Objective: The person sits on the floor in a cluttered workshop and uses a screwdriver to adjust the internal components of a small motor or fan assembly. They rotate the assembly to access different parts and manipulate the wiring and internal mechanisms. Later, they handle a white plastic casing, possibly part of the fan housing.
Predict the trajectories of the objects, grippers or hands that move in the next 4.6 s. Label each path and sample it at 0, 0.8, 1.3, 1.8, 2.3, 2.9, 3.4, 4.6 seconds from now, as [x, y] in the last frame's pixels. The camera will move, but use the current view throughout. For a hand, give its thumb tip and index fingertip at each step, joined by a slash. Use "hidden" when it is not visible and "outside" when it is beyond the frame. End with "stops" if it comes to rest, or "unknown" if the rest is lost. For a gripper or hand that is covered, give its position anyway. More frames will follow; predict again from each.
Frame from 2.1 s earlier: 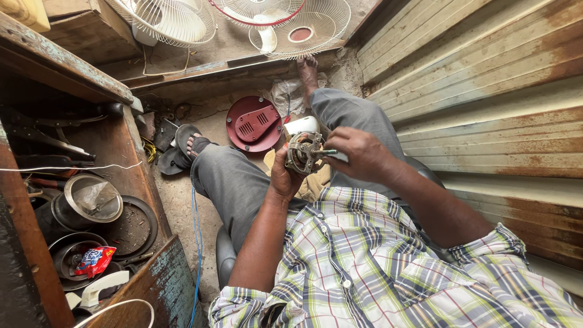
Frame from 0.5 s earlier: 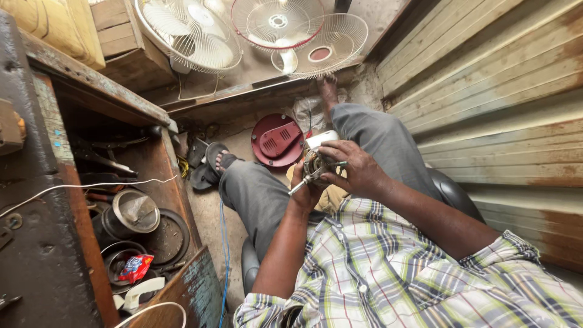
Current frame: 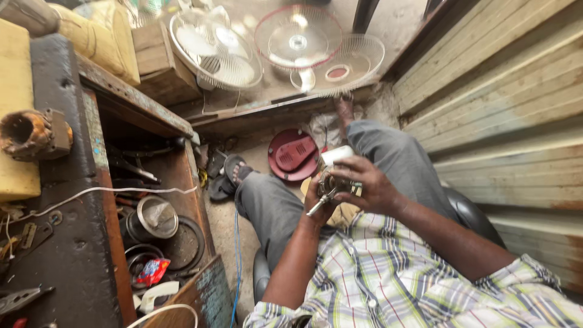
right hand: [337, 199]/[331, 171] [334, 181]/[329, 172] [335, 178]/[328, 170] [337, 178]/[333, 158] [338, 177]/[335, 166] [336, 173]/[331, 163] [337, 173]/[331, 164] [335, 200]/[331, 168]

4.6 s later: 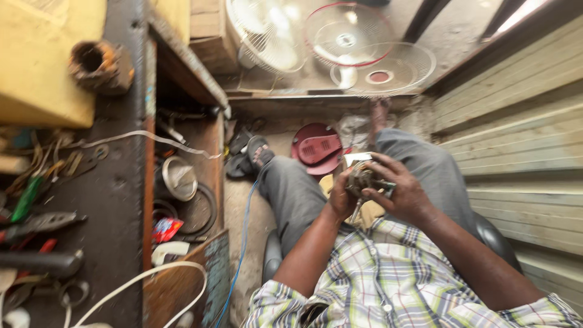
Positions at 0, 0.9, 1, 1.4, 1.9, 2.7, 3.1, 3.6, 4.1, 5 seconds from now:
right hand: [365, 194]/[368, 162] [372, 194]/[384, 155] [370, 193]/[376, 156] [373, 197]/[376, 159] [379, 185]/[386, 150] [372, 189]/[367, 161] [372, 190]/[367, 161] [373, 191]/[368, 163] [375, 191]/[370, 168] [376, 191]/[370, 168]

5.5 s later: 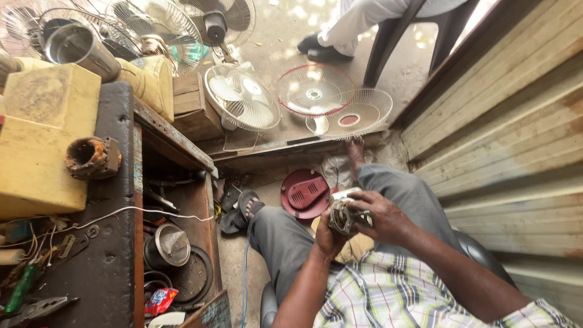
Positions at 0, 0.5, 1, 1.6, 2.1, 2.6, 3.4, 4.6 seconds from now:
small metal fan motor with shaft: [344, 217] [341, 210] [340, 210] [334, 204] [341, 209] stops
left hand: [328, 206]/[347, 200] [322, 201]/[343, 194] [321, 202]/[343, 193] [312, 200]/[336, 190] [322, 202]/[342, 193] [325, 202]/[344, 196] stops
right hand: [357, 227]/[345, 202] [353, 220]/[343, 198] [361, 222]/[344, 201] [373, 257]/[355, 218] [358, 223]/[357, 190] [361, 222]/[344, 195] [360, 224]/[340, 192] [352, 228]/[347, 197]

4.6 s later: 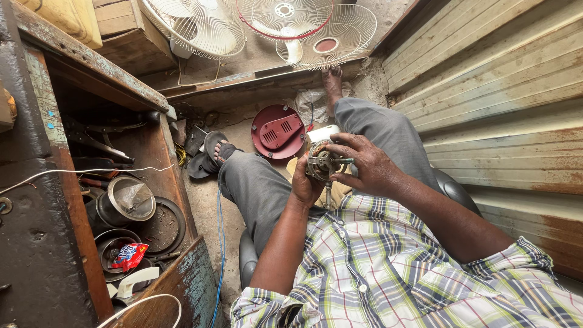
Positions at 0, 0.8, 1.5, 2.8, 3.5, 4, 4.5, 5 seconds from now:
small metal fan motor with shaft: [324, 161] [334, 182] [359, 198] [346, 185] [351, 169] [329, 183] [304, 195] [305, 210]
left hand: [305, 152]/[325, 143] [312, 168]/[333, 157] [332, 179]/[354, 172] [317, 162]/[343, 160] [319, 170]/[335, 149] [301, 180]/[321, 165] [276, 197]/[305, 168] [278, 221]/[301, 192]
right hand: [333, 180]/[327, 147] [342, 203]/[335, 167] [378, 228]/[369, 194] [346, 183]/[339, 163] [456, 123]/[459, 118] [458, 144]/[462, 142] [447, 130]/[452, 122] [444, 132]/[455, 113]

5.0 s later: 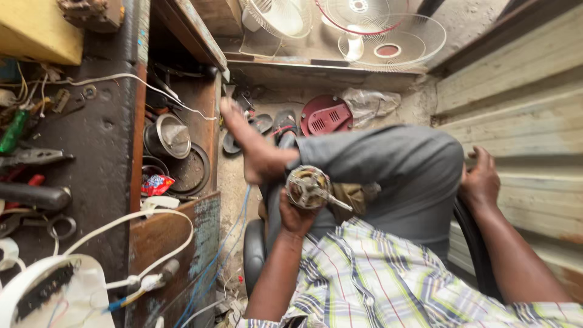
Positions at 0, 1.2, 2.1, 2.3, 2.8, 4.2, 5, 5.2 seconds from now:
small metal fan motor with shaft: [308, 188] [301, 164] [300, 144] [298, 143] [296, 154] [356, 160] [357, 134] [365, 126]
stack of red-rimmed and white fan grilles with blade: [379, 26] [431, 67] [393, 72] [387, 77] [383, 88] [373, 83] stops
left hand: [281, 188]/[309, 171] [277, 151]/[308, 156] [278, 132]/[305, 137] [276, 131]/[304, 134] [273, 146]/[300, 142] [324, 139]/[353, 132] [338, 128]/[363, 122] [341, 115]/[365, 112]
right hand: [461, 163]/[477, 150] [399, 62]/[412, 54] [386, 127]/[388, 128] [367, 131]/[365, 126] [367, 128]/[374, 121] [372, 187]/[351, 130] [378, 147]/[343, 125] [375, 139]/[350, 109]

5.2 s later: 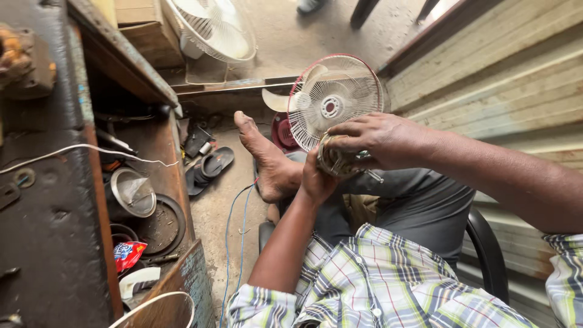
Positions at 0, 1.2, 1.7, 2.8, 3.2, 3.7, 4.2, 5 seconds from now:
right hand: [356, 169]/[325, 145] [359, 167]/[358, 128] [356, 162]/[334, 135] [362, 146]/[348, 130] [373, 182]/[374, 172] [358, 166]/[352, 135] [356, 168]/[338, 133] [371, 162]/[376, 139]

